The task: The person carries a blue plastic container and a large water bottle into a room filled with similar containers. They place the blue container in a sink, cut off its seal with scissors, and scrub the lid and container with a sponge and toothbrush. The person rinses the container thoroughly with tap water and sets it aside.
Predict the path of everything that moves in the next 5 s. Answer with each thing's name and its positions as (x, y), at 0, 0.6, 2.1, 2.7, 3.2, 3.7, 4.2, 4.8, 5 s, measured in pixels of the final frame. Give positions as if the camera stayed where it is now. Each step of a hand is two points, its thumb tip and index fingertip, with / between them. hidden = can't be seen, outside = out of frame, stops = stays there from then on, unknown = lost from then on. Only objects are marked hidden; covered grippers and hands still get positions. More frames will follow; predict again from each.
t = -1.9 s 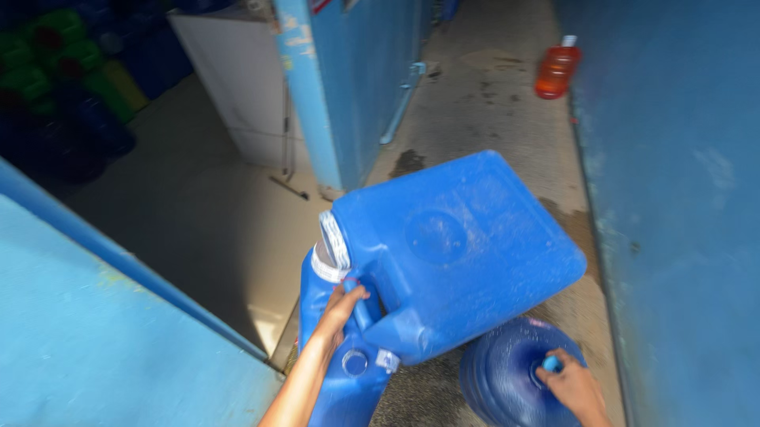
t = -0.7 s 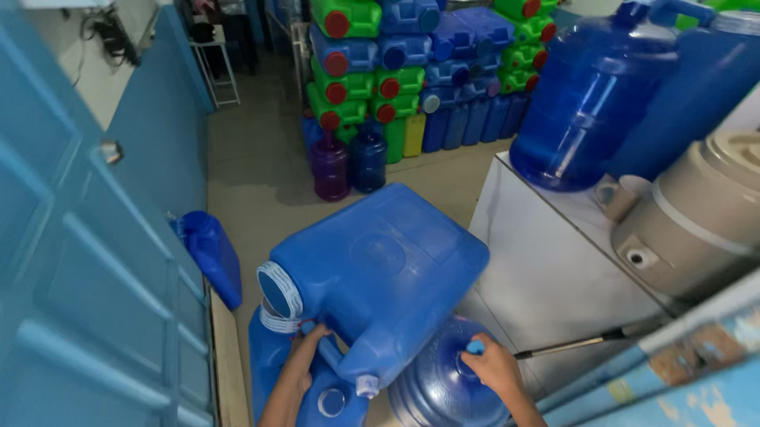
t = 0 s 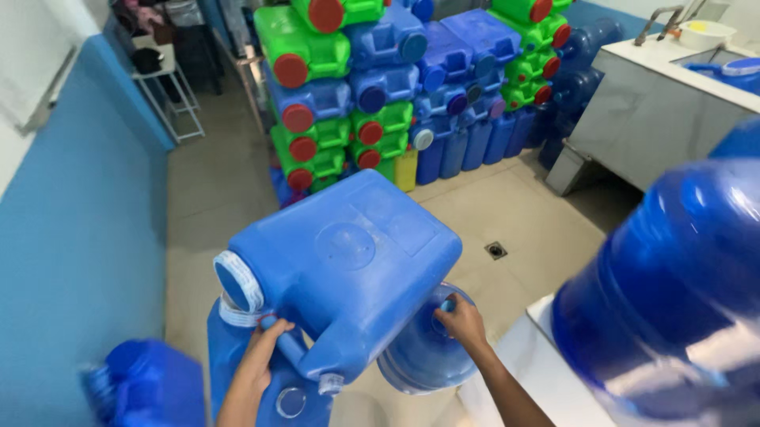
blue jerrycan with blue lid: (347, 270) (382, 179) (484, 167) (497, 159) (481, 151) hidden hidden hidden hidden
blue jerrycan with white lid: (264, 374) (318, 223) (441, 182) (471, 165) (454, 166) hidden hidden hidden hidden
round blue water bottle with blue cap: (427, 344) (478, 225) (526, 149) (541, 153) hidden hidden hidden hidden hidden
left hand: (284, 322)/(285, 317) (339, 206)/(335, 209) (478, 184)/(459, 191) (473, 177)/(458, 174) (448, 181)/(440, 178) (386, 195)/(375, 198) (333, 281)/(318, 289) outside outside
right hand: (436, 310)/(446, 299) (499, 208)/(514, 213) (523, 147)/(530, 144) (537, 140)/(550, 144) (470, 151)/(464, 147) (405, 196)/(397, 208) (340, 278)/(336, 293) outside outside

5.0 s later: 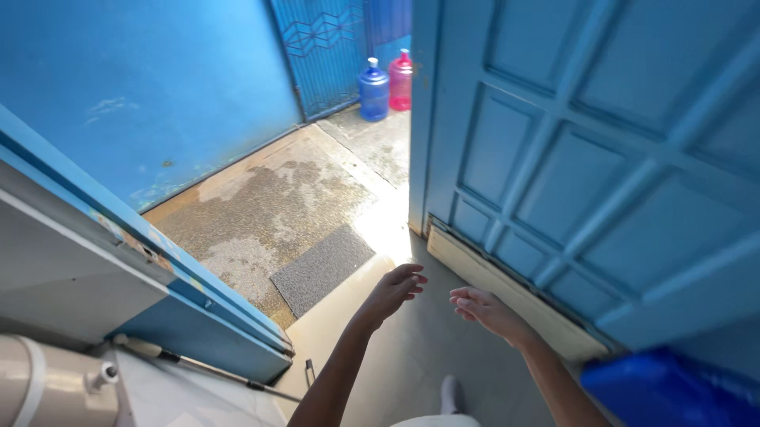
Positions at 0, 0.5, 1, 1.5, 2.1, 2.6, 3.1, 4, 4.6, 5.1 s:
round blue water bottle with white cap: (373, 93) (373, 93) (373, 93) (373, 93) (373, 93) (381, 101) (378, 116) (350, 96) (330, 169) (389, 233)
round pink water bottle: (401, 83) (401, 83) (401, 83) (401, 83) (401, 83) (401, 83) (413, 97) (369, 84) (295, 156) (300, 254)
left hand: (415, 275)/(421, 265) (325, 220)/(292, 202) (308, 131)/(306, 128) (332, 94)/(334, 93) (350, 87)/(349, 85) (389, 96)/(381, 89) (381, 112)/(378, 105) (351, 86)/(343, 90) (336, 152)/(340, 159) (391, 221)/(410, 224)
right hand: (462, 300)/(453, 296) (385, 185)/(377, 183) (340, 130)/(337, 133) (368, 92)/(364, 96) (400, 72)/(402, 76) (421, 85)/(424, 83) (414, 99)/(417, 91) (367, 76)/(356, 72) (290, 136)/(278, 140) (290, 241)/(283, 257)

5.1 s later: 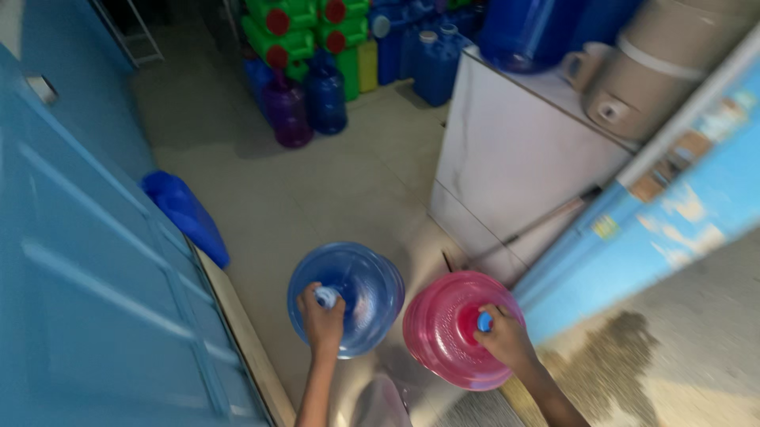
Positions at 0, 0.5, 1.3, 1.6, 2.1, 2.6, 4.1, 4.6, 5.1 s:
round blue water bottle with white cap: (346, 299) (318, 206) (324, 103) (350, 69) (374, 66) (376, 90) hidden hidden hidden
round pink water bottle: (463, 330) (416, 216) (397, 106) (411, 92) (401, 94) (399, 114) hidden hidden hidden
blue plastic container with spout: hidden hidden hidden hidden hidden hidden (516, 23) (525, 47) (557, 26)
large blue lid: hidden hidden hidden hidden hidden hidden (532, 14) (544, 29) (589, 2)
left hand: (339, 298)/(318, 283) (319, 199)/(302, 189) (320, 92)/(314, 81) (349, 64)/(347, 54) (375, 58)/(377, 49) (379, 84)/(378, 76) (496, 33)/(501, 27) (520, 57)/(522, 55) (558, 29)/(560, 24)
right hand: (477, 334)/(483, 310) (423, 214)/(425, 199) (395, 99)/(402, 91) (410, 88)/(420, 81) (396, 89)/(407, 83) (393, 109)/(403, 103) (520, 39)/(524, 42) (551, 34)/(556, 34) (576, 11)/(589, 7)

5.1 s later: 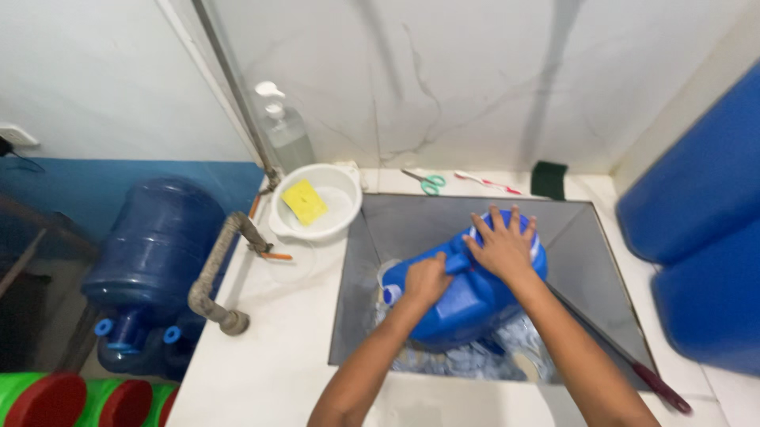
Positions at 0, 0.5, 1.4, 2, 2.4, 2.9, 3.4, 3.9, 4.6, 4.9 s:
blue plastic container with spout: (463, 291) (476, 270) (475, 271) (509, 325) (549, 332) (551, 314) (519, 303) stops
large blue lid: (505, 235) (517, 239) (534, 262) (602, 345) (635, 329) stops
small blue cap: (389, 294) (389, 294) (429, 317) (457, 334) (481, 334) (496, 333) (424, 206) (424, 213) (424, 227) (412, 235)
green-handled scissors: (426, 181) (426, 181) (426, 181) (426, 181) (426, 181) (426, 181) (426, 181) (452, 205) (467, 259) (439, 281)
orange tap valve lever: (256, 202) (278, 194) (266, 181) (266, 181) (266, 181) (266, 181) (266, 181) (285, 196) (257, 159) (257, 159)
left hand: (454, 275)/(444, 258) (285, 186)/(281, 195) (419, 267)/(408, 257) (464, 355)/(437, 326) (487, 330)/(464, 327) (501, 337)/(482, 330) (433, 205)/(425, 212) (297, 209)/(288, 212) (432, 237)/(429, 228) (418, 245)/(419, 233)
right hand: (466, 236)/(476, 213) (497, 240)/(513, 219) (507, 258)/(527, 246) (559, 312)/(573, 305) (473, 211)/(469, 214) (441, 193)/(440, 196) (448, 188)/(448, 196) (465, 212)/(467, 208) (467, 267)/(468, 279) (445, 269)/(439, 303)

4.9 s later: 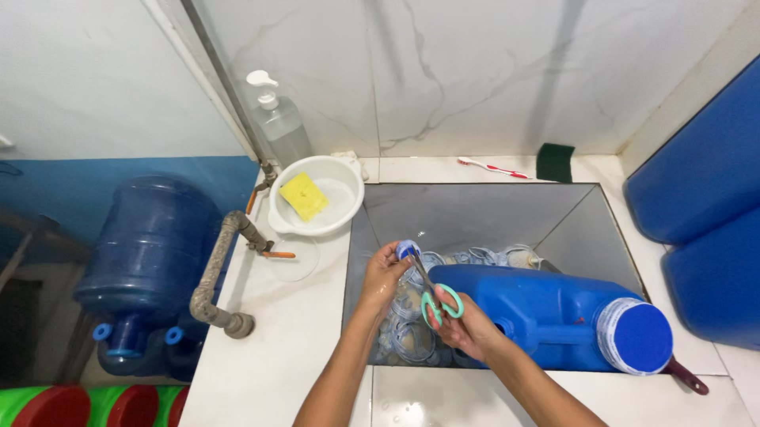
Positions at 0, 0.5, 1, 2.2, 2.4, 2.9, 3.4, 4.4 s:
blue plastic container with spout: (540, 318) (540, 318) (540, 318) (540, 318) (540, 318) (412, 343) (410, 347) (422, 347)
large blue lid: (636, 337) (636, 337) (636, 337) (636, 337) (636, 337) (465, 349) (426, 361) (360, 336)
small blue cap: (406, 250) (385, 273) (376, 269) (326, 300) (291, 325) (268, 331) stops
green-handled scissors: (436, 295) (428, 289) (386, 270) (570, 257) (653, 319) (503, 322) (395, 298) (422, 266)
left hand: (412, 258)/(412, 246) (399, 275)/(397, 263) (393, 273)/(390, 257) (333, 294)/(328, 292) (301, 316)/(284, 314) (447, 309)/(450, 297) (427, 338)/(399, 307) (369, 302)/(360, 297)
right hand: (441, 285)/(438, 319) (418, 293)/(425, 299) (402, 272)/(406, 259) (569, 261)/(584, 256) (642, 309)/(649, 310) (485, 314)/(487, 306) (389, 287)/(386, 288) (414, 267)/(416, 269)

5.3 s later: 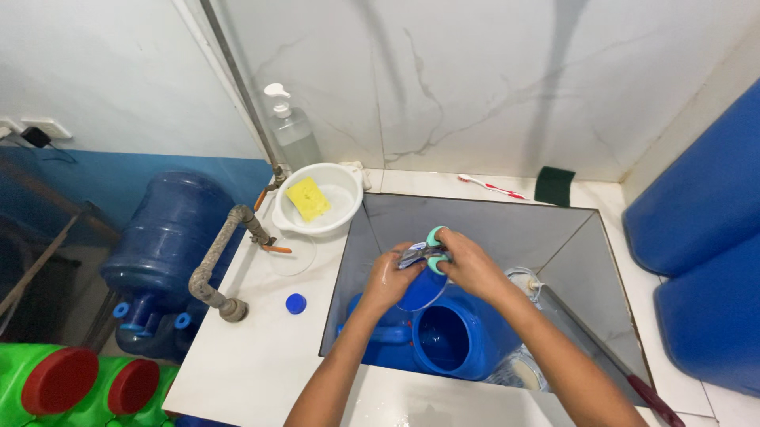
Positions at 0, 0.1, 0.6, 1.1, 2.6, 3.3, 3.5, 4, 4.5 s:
large blue lid: (420, 280) (420, 278) (420, 249) (412, 243) (348, 303) (417, 285) (439, 268) (418, 248) (436, 250)
green-handled scissors: (427, 251) (429, 244) (436, 211) (416, 202) (370, 179) stops
yellow sponge: (308, 199) (308, 199) (308, 199) (308, 199) (308, 199) (357, 213) (370, 251) (410, 228) (372, 217)
left hand: (422, 263)/(419, 248) (423, 258)/(422, 244) (421, 253)/(413, 237) (414, 249)/(410, 235) (328, 295)/(326, 289) (394, 269)/(402, 257) (389, 254)/(418, 248) (384, 234)/(409, 234) (392, 227)/(416, 227)
right hand: (437, 260)/(438, 241) (439, 258)/(439, 242) (435, 229)/(439, 219) (428, 231)/(428, 218) (385, 202)/(382, 189) (382, 223)/(378, 205) (400, 272)/(398, 253) (431, 244)/(430, 235) (397, 237)/(406, 219)

